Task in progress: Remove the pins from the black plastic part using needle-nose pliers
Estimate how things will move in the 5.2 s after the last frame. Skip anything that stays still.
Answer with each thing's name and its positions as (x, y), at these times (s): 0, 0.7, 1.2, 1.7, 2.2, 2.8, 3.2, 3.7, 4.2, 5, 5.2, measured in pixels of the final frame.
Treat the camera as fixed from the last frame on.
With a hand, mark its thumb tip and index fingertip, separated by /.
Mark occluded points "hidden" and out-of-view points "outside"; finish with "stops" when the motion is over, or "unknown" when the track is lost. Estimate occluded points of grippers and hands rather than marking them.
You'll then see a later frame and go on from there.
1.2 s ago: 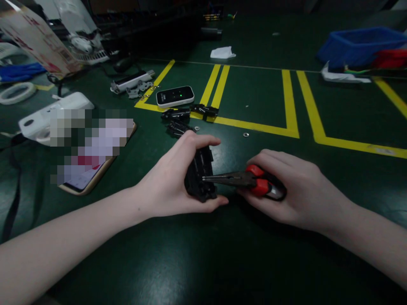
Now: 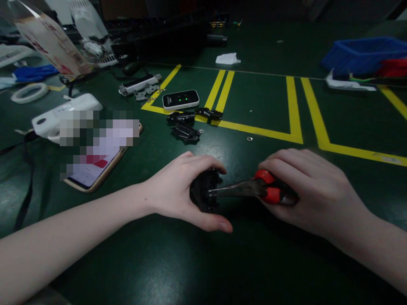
red-handled needle-nose pliers: (265, 188) (257, 184) (256, 181) (258, 184) (275, 159) (321, 159) (362, 223) (317, 216) (299, 228) (374, 241) (371, 240)
black plastic part: (205, 190) (206, 184) (206, 172) (205, 179) (208, 181) (223, 183) (223, 185) (221, 206) (226, 204) stops
left hand: (234, 230)/(225, 177) (232, 228)/(227, 170) (233, 203)/(227, 143) (221, 223)/(226, 152) (231, 216)/(232, 165) (230, 203)/(231, 166) (232, 204)/(234, 165) (254, 260)/(265, 196) (259, 250)/(252, 228) (247, 205)/(250, 206) (247, 203)/(250, 207)
right hand: (260, 186)/(256, 178) (252, 186)/(253, 185) (252, 186)/(254, 181) (248, 187)/(252, 181) (267, 169)/(262, 155) (268, 170)/(300, 152) (318, 220)/(299, 209) (296, 217)/(289, 187) (286, 219)/(284, 189) (369, 264)/outside (404, 267)/outside

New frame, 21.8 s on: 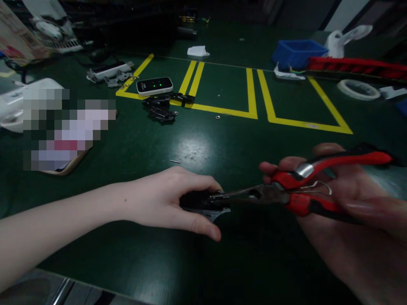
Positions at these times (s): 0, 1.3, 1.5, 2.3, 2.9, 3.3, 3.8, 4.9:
red-handled needle-nose pliers: (299, 191) (244, 201) (241, 198) (241, 198) (243, 173) (243, 159) (244, 143) (242, 156)
black plastic part: (203, 204) (201, 193) (201, 190) (204, 187) (205, 186) (199, 176) (195, 161) (196, 169)
left hand: (220, 240)/(223, 211) (202, 201)/(212, 182) (201, 198)/(211, 181) (206, 199)/(213, 177) (208, 196)/(212, 175) (207, 187)/(205, 168) (206, 175)/(206, 152) (210, 183)/(215, 155)
right hand: (340, 190)/(331, 165) (250, 229)/(232, 228) (258, 225)/(230, 223) (290, 219)/(235, 225) unknown

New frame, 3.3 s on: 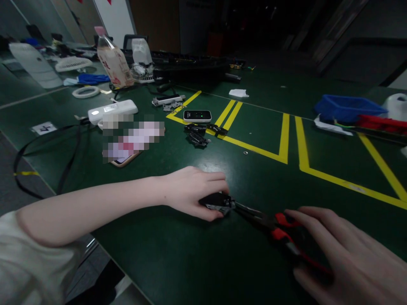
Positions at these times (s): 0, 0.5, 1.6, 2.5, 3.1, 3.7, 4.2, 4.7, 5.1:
red-handled needle-nose pliers: (262, 201) (266, 186) (261, 197) (259, 196) (261, 196) stops
black plastic part: (216, 202) (216, 187) (215, 195) (214, 195) (216, 201) (215, 196) stops
left hand: (221, 216)/(223, 197) (224, 204)/(228, 183) (225, 213)/(236, 188) (224, 207)/(232, 189) (228, 215)/(228, 198) (229, 210)/(231, 191) (226, 207)/(232, 187) stops

